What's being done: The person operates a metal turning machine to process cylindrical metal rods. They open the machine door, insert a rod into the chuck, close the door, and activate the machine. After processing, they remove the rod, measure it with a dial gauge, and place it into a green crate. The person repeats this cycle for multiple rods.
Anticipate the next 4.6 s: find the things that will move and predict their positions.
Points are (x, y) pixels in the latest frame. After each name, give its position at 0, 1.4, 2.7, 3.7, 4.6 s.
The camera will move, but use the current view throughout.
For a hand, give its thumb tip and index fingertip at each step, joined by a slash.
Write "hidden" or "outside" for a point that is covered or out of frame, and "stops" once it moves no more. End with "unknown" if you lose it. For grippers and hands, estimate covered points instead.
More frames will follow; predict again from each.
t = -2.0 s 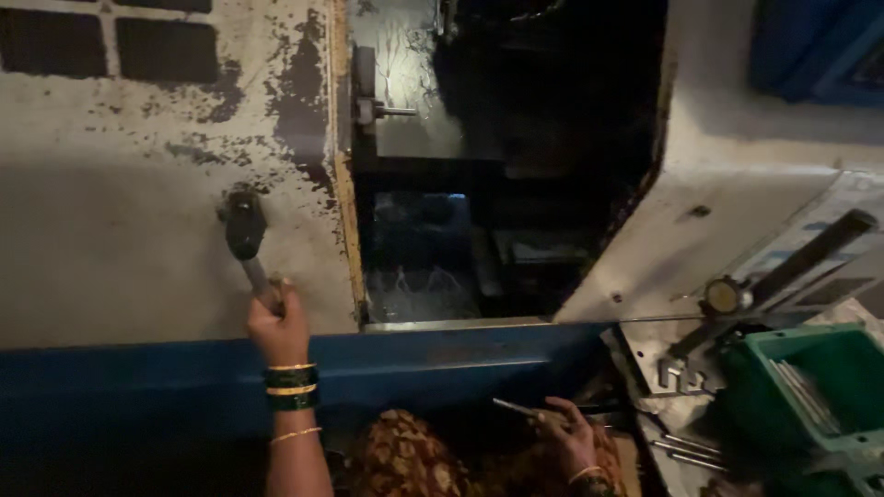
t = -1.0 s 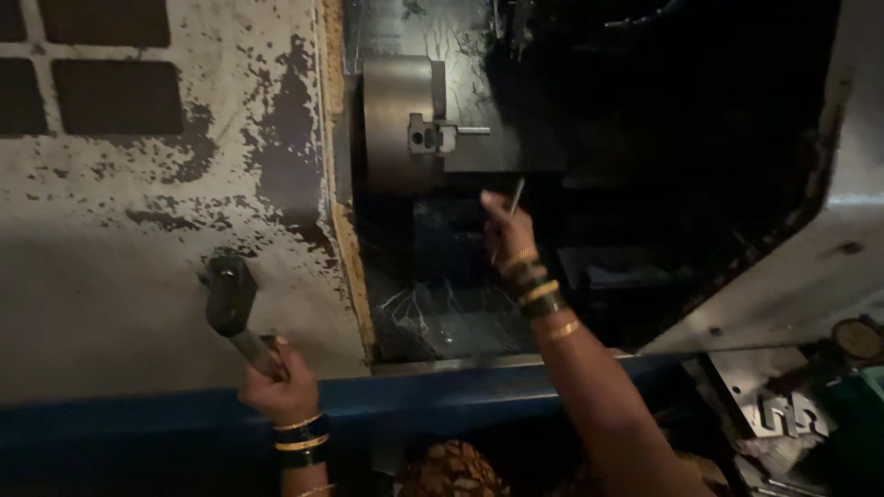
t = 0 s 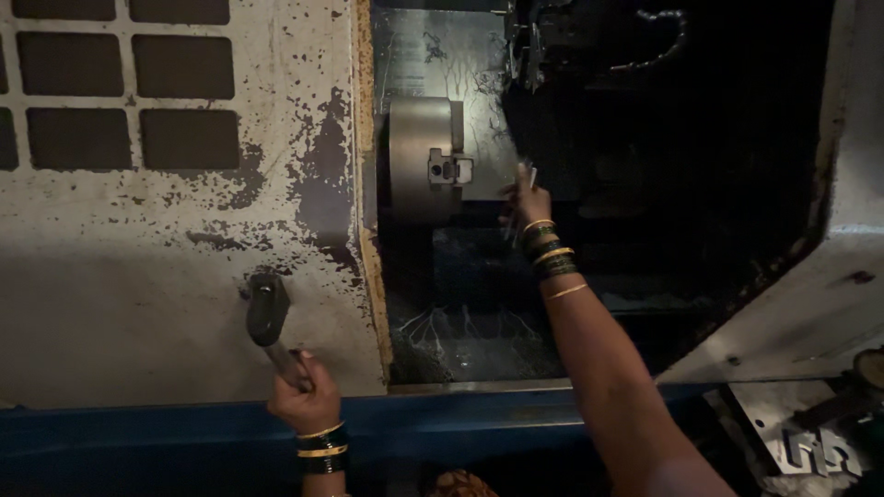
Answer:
sliding machine door with handle: (193, 225) (201, 228) (218, 218) (157, 201) (238, 217)
small steel rod: (530, 179) (486, 167) (400, 152) hidden hidden
small steel rod: (512, 228) (502, 193) hidden (636, 79) outside
left hand: (306, 352)/(311, 373) (297, 368)/(304, 391) (304, 314)/(300, 320) (417, 334)/(406, 341) (385, 341)/(373, 342)
right hand: (522, 162)/(507, 192) (480, 205)/(508, 163) outside (681, 72)/outside (512, 451)/(529, 423)

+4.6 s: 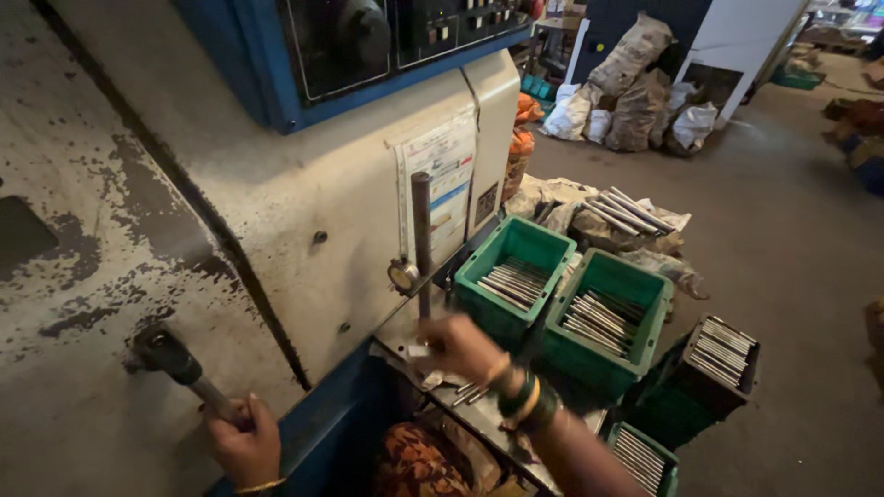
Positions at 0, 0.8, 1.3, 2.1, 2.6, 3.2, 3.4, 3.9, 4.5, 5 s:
sliding machine door with handle: (90, 290) (172, 294) stops
small steel rod: (420, 351) (447, 394) (423, 363) (420, 374) (413, 368) (421, 364) (421, 359) (425, 356) (426, 338) (420, 331)
left hand: (254, 396)/(242, 407) (287, 439)/(242, 435) (406, 414)/(395, 393) (418, 398)/(414, 381) (406, 391)/(404, 377) (419, 385)/(412, 377) (416, 385)/(413, 376) (417, 371)/(415, 367) (414, 355)/(416, 349) (406, 340)/(407, 338)
right hand: (415, 362)/(411, 337) (451, 409)/(451, 395) (419, 377)/(422, 367) (414, 385)/(422, 384) (408, 379)/(415, 376) (421, 377)/(428, 373) (420, 374)/(426, 368) (423, 368)/(431, 364) (419, 351)/(433, 347) (412, 344)/(423, 340)

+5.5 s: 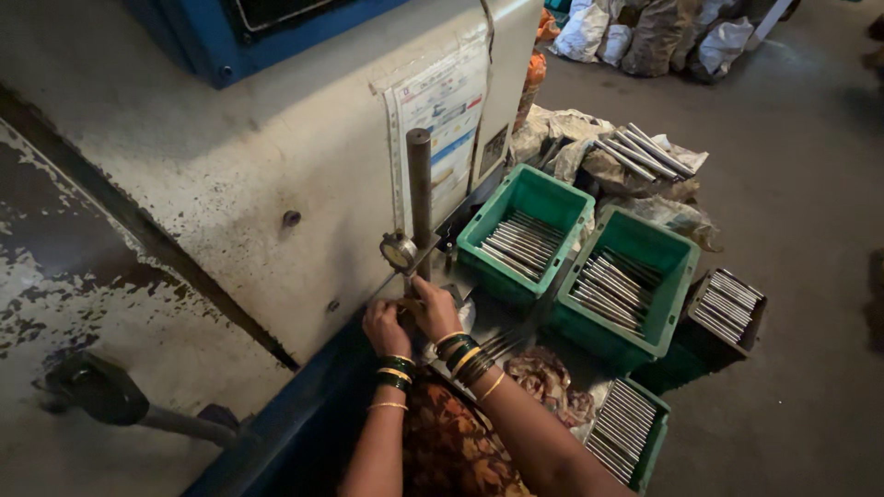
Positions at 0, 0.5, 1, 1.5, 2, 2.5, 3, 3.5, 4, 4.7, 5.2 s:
small steel rod: (410, 284) (412, 295) (440, 331) (453, 307) (466, 317) (466, 360) (459, 379) (454, 383) (450, 378) (451, 375) (429, 391)
U-shaped metal snap gauge: hidden hidden (428, 312) (428, 312) (436, 332) (438, 374) (436, 399) (432, 409) (430, 406) (426, 409) (411, 408)
left hand: (397, 295)/(400, 293) (412, 311)/(406, 307) (434, 355)/(429, 342) (443, 377)/(442, 366) (425, 377)/(426, 366) (425, 382)/(435, 377) (430, 402)/(434, 395) (434, 409)/(434, 401) (431, 410)/(429, 401) (420, 408)/(423, 401) (408, 422)/(406, 395)
right hand: (401, 300)/(413, 290) (406, 309)/(418, 305) (442, 321)/(448, 314) (434, 311)/(445, 311) (447, 327)/(450, 335) (455, 384)/(459, 384) (449, 402)/(454, 392) (451, 408)/(453, 397) (443, 410)/(441, 396) (445, 404)/(440, 394) (441, 409)/(432, 388)

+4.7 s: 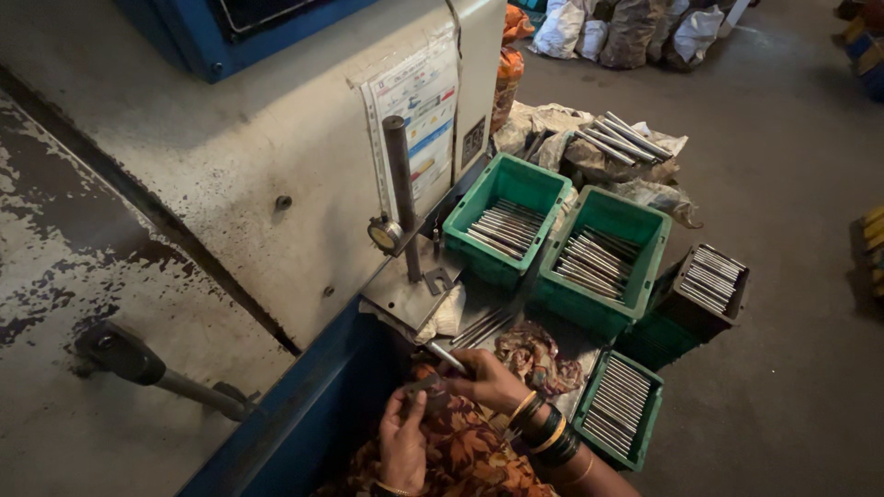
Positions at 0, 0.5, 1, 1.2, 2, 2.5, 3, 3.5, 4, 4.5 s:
small steel rod: (447, 358) (428, 374) (415, 397) (413, 400) (415, 408) (418, 407) (415, 403) (418, 405) (407, 406) (406, 402)
U-shaped metal snap gauge: (425, 391) (412, 394) (416, 410) (413, 413) (409, 400) (422, 426) (421, 422) (418, 424) stops
left hand: (420, 393)/(423, 387) (411, 411)/(407, 385) (421, 399)/(415, 381) (414, 398)/(410, 381) (407, 408)/(408, 389) (412, 420)/(416, 407) (409, 413)/(417, 401) (408, 412)/(413, 399) (400, 408)/(409, 392) (403, 402)/(412, 386)
right hand: (444, 385)/(438, 376) (440, 391)/(430, 372) (433, 401)/(431, 388) (435, 404)/(429, 391) (424, 413)/(427, 401) (427, 411)/(430, 402) (430, 406)/(430, 400) (430, 409)/(430, 398) (431, 410)/(421, 396) (431, 405)/(423, 392)

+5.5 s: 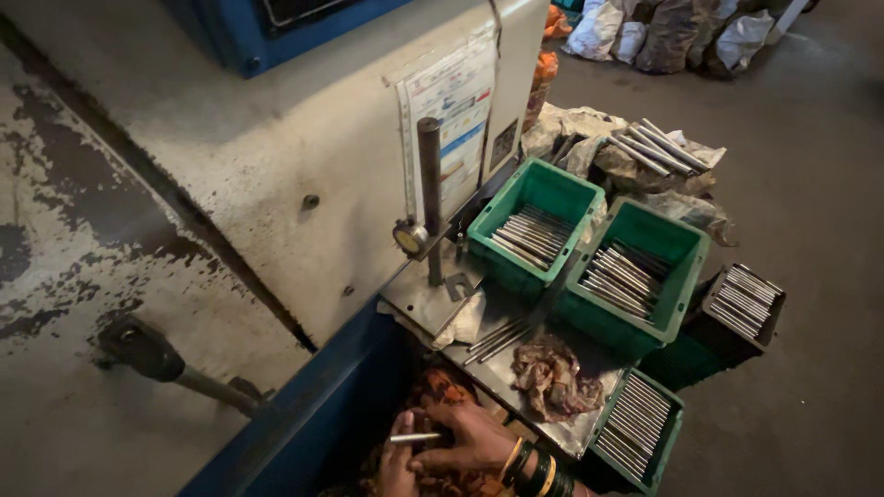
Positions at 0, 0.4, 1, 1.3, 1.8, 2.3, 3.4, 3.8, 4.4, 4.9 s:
small steel rod: (416, 438) (430, 418) (425, 414) (429, 415) (431, 416) (427, 417) (441, 427) (467, 432) (449, 393) (475, 287)
U-shaped metal snap gauge: (421, 428) (420, 434) (428, 418) (429, 419) (429, 420) (431, 421) (437, 430) (435, 426) (438, 421) (453, 303)
left hand: (412, 430)/(411, 408) (402, 417)/(417, 406) (414, 412)/(429, 405) (413, 410)/(428, 399) (411, 407)/(432, 397) (416, 407)/(434, 401) (432, 408)/(444, 401) (420, 411)/(430, 400) stops
right hand: (420, 467)/(422, 428) (436, 445)/(434, 419) (454, 416)/(444, 400) (454, 417)/(447, 401) (458, 416)/(450, 405) (453, 420)/(454, 410) (441, 451)/(435, 403) (450, 446)/(446, 429) (441, 408)/(436, 402) (463, 298)/(462, 311)

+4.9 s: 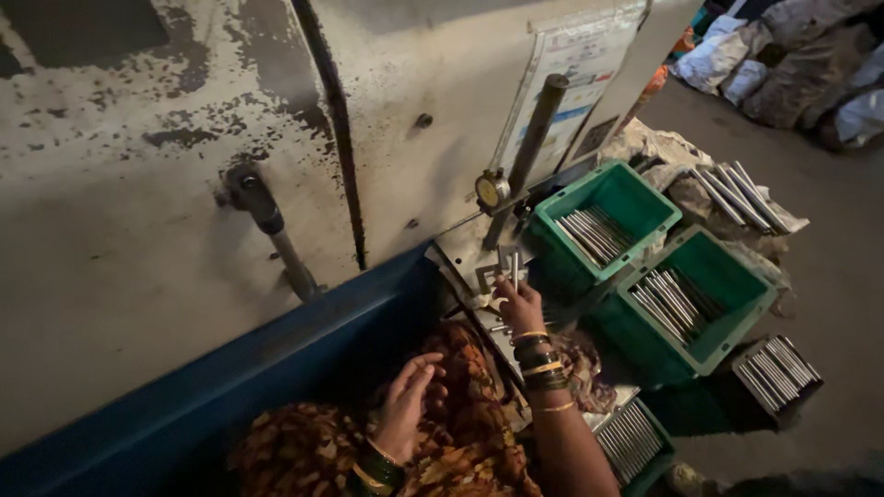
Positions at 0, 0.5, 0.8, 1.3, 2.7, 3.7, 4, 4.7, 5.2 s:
small steel rod: (515, 271) (521, 262) (545, 259) (538, 254) hidden (440, 358) (427, 369) (420, 380) (428, 383)
U-shaped metal snap gauge: (507, 257) (507, 257) (507, 257) (507, 257) (439, 384) (424, 375) (420, 382) (415, 395) (417, 398)
left hand: (428, 363)/(442, 357) (428, 363)/(440, 358) (424, 360)/(437, 358) (418, 361)/(433, 358) (444, 369)/(450, 372) (425, 361)/(432, 358) (418, 358)/(426, 362) (416, 357)/(426, 371) (419, 356)/(433, 372)
right hand: (500, 277)/(495, 289) (513, 265)/(516, 266) (526, 256)/(543, 265) (516, 251)/(525, 252) (573, 385)/(545, 385) (453, 373)/(447, 356) (447, 382)/(439, 362) (439, 389)/(435, 380) (434, 403)/(440, 380)

